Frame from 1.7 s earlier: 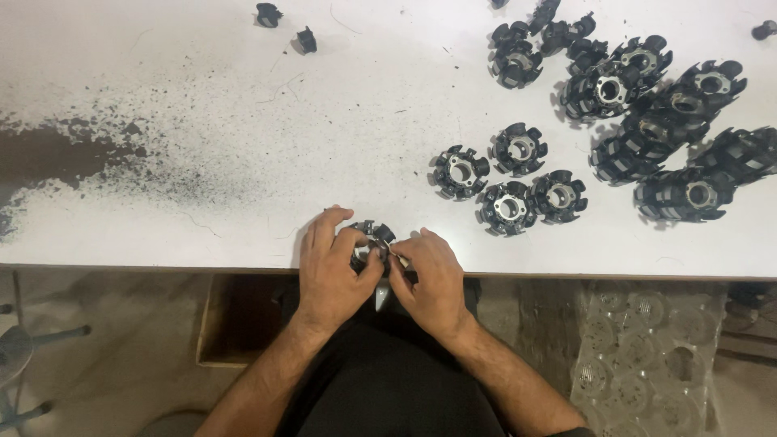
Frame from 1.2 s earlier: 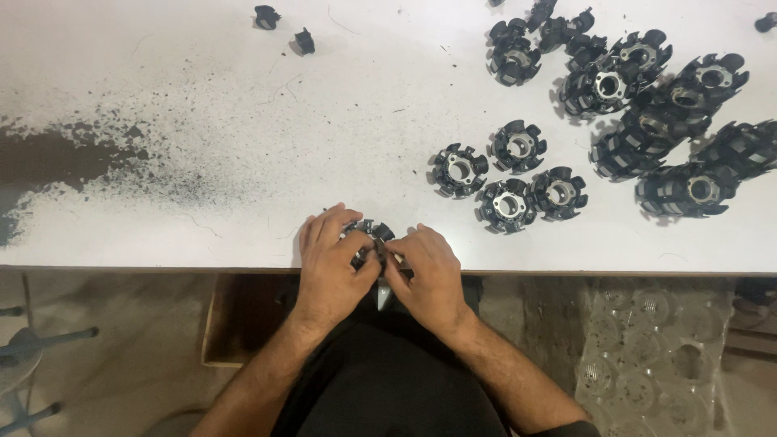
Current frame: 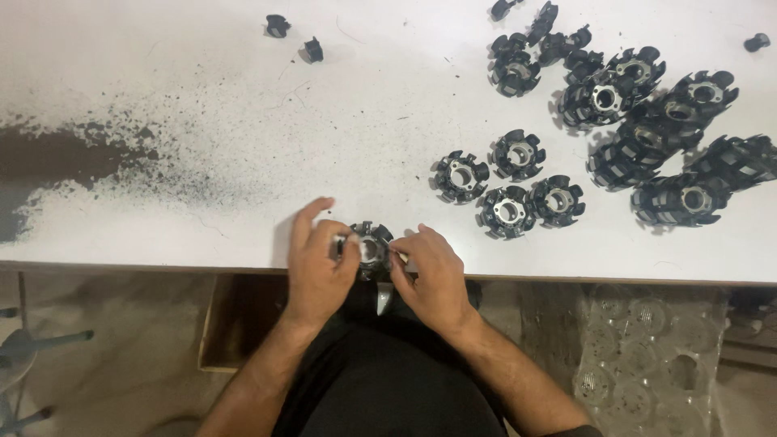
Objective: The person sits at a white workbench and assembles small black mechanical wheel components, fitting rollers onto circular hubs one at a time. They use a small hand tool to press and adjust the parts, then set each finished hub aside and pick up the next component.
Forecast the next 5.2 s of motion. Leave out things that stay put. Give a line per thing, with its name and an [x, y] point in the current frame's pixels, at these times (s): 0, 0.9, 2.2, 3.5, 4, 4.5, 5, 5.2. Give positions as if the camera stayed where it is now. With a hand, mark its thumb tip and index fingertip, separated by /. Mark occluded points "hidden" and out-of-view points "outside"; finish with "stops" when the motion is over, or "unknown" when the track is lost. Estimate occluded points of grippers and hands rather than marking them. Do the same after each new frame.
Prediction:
small blade tool with cream handle: [397, 252] [392, 238] [386, 250] [380, 257] [376, 257] [375, 260] [377, 266] [381, 263]
black toothed hub with metal centre: [368, 250] [374, 245] [382, 252] [376, 250] [383, 250] stops
left hand: [358, 236]/[350, 240] [368, 232]/[366, 222] [373, 250]/[373, 237] [365, 222]/[364, 219] [370, 234]/[370, 228] [371, 245]/[372, 235] [377, 237]/[376, 228] [376, 239]/[374, 230]
right hand: [393, 257]/[396, 247] [397, 241]/[402, 232] [394, 254]/[399, 243] [392, 258]/[396, 246] [393, 262]/[401, 249] stops

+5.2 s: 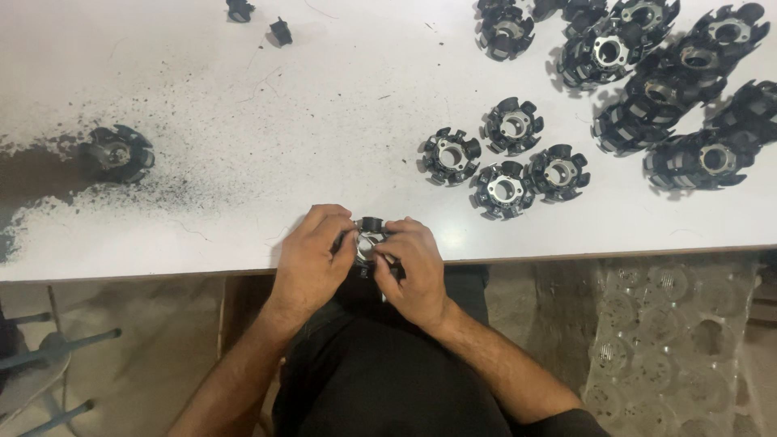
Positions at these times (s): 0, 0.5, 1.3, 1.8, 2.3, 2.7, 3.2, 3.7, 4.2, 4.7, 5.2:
small blade tool with cream handle: [379, 250] [390, 250] [390, 244] [438, 213] [438, 213] [438, 213] [438, 213] [438, 213] [458, 207] [479, 201] [576, 99]
black toothed hub with metal centre: [367, 245] [367, 246] [368, 244] [386, 228] [500, 125] [580, 91] [434, 105] [570, 103] [755, 30] outside outside
black toothed hub with metal centre: [450, 155] [450, 155] [450, 155] [450, 155] [450, 155] [576, 103] [426, 122] [560, 117] [750, 40] hidden hidden
black toothed hub with metal centre: [512, 125] [512, 125] [512, 125] [512, 125] [589, 164] [605, 145] hidden hidden hidden hidden hidden
black toothed hub with metal centre: [504, 189] [504, 189] [504, 189] [516, 178] [605, 155] [622, 135] hidden hidden hidden hidden hidden
black toothed hub with metal centre: [559, 172] [559, 172] [559, 172] [559, 172] [592, 170] [605, 150] hidden hidden hidden hidden hidden
black toothed hub with metal centre: [505, 34] [505, 34] [505, 34] [505, 34] [505, 34] [505, 34] [528, 1] [653, 183] outside outside outside
left hand: [353, 235]/[350, 226] [350, 241]/[350, 230] [353, 242]/[351, 232] [418, 260]/[403, 190] [516, 163]/[524, 92] [583, 126]/[620, 60] [451, 138]/[453, 70] [582, 154]/[611, 76] [771, 77]/outside [359, 71]/[354, 60] [173, 209]/[158, 194]
right hand: [377, 257]/[379, 247] [380, 254]/[383, 243] [373, 253]/[375, 243] [490, 212]/[511, 195] [568, 183]/[597, 165] [589, 159]/[625, 139] [534, 1]/outside [655, 184]/[690, 178] [766, 130]/outside [517, 208]/[531, 184] [591, 96]/[605, 82]

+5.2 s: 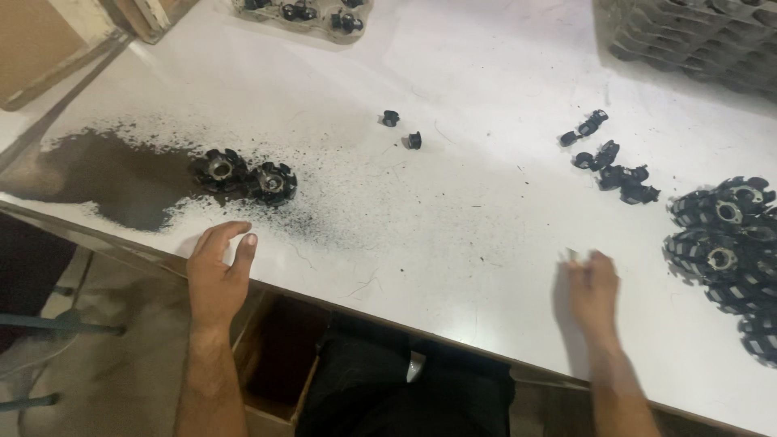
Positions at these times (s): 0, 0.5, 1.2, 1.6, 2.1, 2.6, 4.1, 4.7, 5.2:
small blade tool with cream handle: [572, 257] [328, 335] [544, 346] [478, 355] [454, 356] [453, 359] [459, 353] [463, 346] [456, 343]
black toothed hub with metal centre: [272, 183] [272, 183] [432, 233] [414, 232] stops
black toothed hub with metal centre: [220, 171] [253, 177] [442, 281] [448, 333] [448, 333] [455, 330] stops
left hand: [253, 235]/[246, 222] [307, 172]/[287, 159] [460, 309]/[484, 251] [486, 365]/[490, 295] [472, 338]/[470, 318] [474, 332]/[471, 318] [469, 327]/[466, 323] [468, 323]/[464, 307] [472, 309]/[472, 304]
right hand: [573, 257]/[586, 250] [334, 351]/[344, 346] [574, 350]/[580, 344] [518, 357]/[529, 345] [491, 345]/[502, 337] [487, 348]/[499, 340] [485, 341]/[492, 333] [491, 335]/[499, 328] [489, 332]/[499, 325]

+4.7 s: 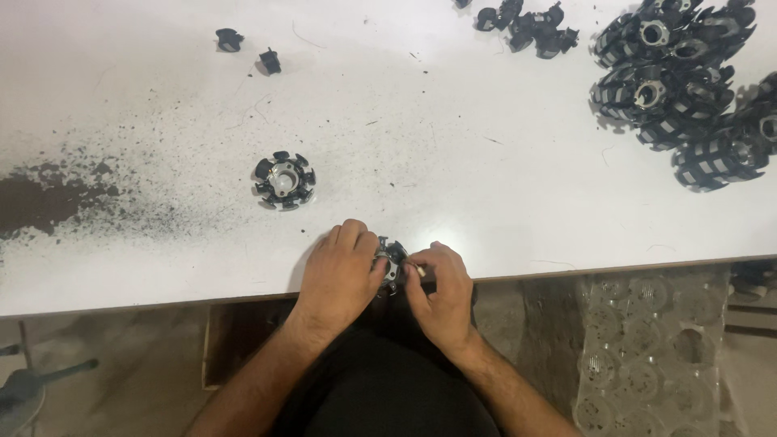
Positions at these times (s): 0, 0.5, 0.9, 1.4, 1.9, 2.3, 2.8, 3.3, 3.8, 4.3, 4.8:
small blade tool with cream handle: [414, 267] [412, 261] [410, 263] [411, 261] [402, 271] [400, 282] [397, 274] [461, 242] [424, 263] [386, 248] [385, 248]
black toothed hub with metal centre: [284, 180] [284, 180] [284, 180] [284, 180] [284, 180] [284, 180] [284, 180] [297, 174] [356, 254] stops
black toothed hub with metal centre: [380, 265] [379, 267] [378, 265] [381, 268] [384, 270] [386, 274] [388, 271] [466, 199] stops
left hand: [381, 263]/[371, 248] [378, 249]/[377, 242] [381, 242]/[380, 236] [380, 262]/[381, 251] [375, 263]/[375, 252] [372, 271]/[370, 265] [368, 271]/[365, 264] [330, 175]/[278, 141] [359, 288]/[373, 222] [339, 260]/[331, 258] [360, 255]/[362, 233]
right hand: [408, 268]/[413, 259] [407, 265]/[413, 255] [404, 265]/[410, 255] [405, 262]/[411, 253] [396, 278]/[400, 269] [398, 285]/[402, 279] [399, 276]/[400, 265] [461, 250]/[467, 244] [425, 270]/[429, 262] [381, 250]/[385, 240] [382, 250]/[385, 236]

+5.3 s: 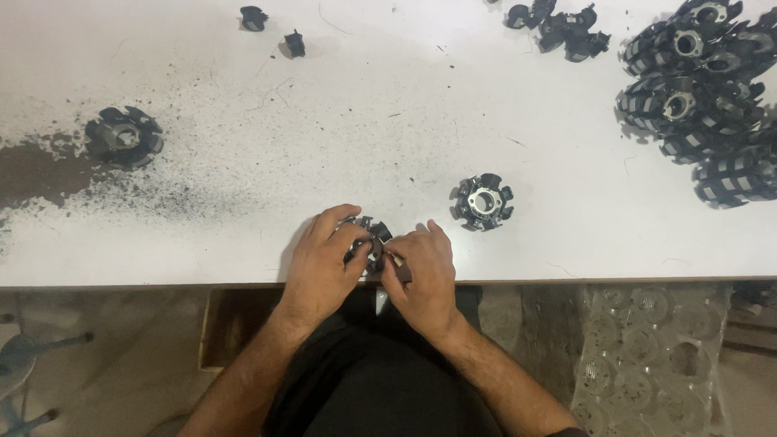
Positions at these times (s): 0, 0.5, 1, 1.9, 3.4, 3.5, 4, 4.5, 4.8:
small blade tool with cream handle: [392, 254] [389, 251] [388, 255] [401, 249] [415, 281] [415, 282] [418, 285] [417, 289] [417, 269]
black toothed hub with metal centre: [363, 245] [367, 245] [366, 245] [372, 253] [397, 278] [399, 279] [401, 275] [402, 275] [405, 264]
left hand: [367, 249]/[363, 237] [370, 245]/[364, 241] [367, 248]/[363, 246] [374, 254]/[366, 235] [389, 273]/[390, 260] [392, 275]/[392, 261] [389, 273]/[389, 264] [392, 272]/[391, 264] [384, 270]/[390, 257]
right hand: [387, 260]/[390, 246] [385, 255]/[386, 244] [385, 260]/[384, 249] [397, 251]/[403, 241] [410, 286]/[417, 277] [410, 286]/[417, 277] [411, 287]/[418, 280] [408, 284]/[414, 278] [414, 267]/[419, 260]

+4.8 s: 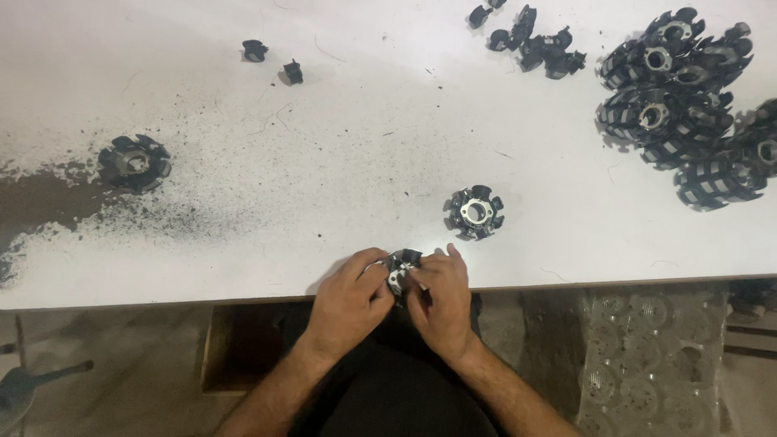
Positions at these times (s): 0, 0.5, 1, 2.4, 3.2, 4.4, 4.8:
small blade tool with cream handle: [413, 280] [496, 221] [491, 232] [423, 269] [428, 265] [434, 255] [432, 259]
black toothed hub with metal centre: [402, 277] [489, 204] stops
black toothed hub with metal centre: [135, 163] [135, 163] [246, 191] [398, 258] [400, 253] [401, 258] [400, 262]
left hand: [381, 283]/[386, 270] [102, 135]/[22, 120] [278, 237]/[217, 150] [401, 263]/[395, 250] [403, 256]/[397, 254] [393, 256]/[394, 245] [389, 252]/[389, 243]
right hand: [410, 279]/[414, 271] [487, 221]/[496, 215] [487, 234]/[497, 227] [417, 271]/[423, 258] [423, 268]/[426, 258] [428, 253]/[434, 249] [425, 256]/[431, 250]

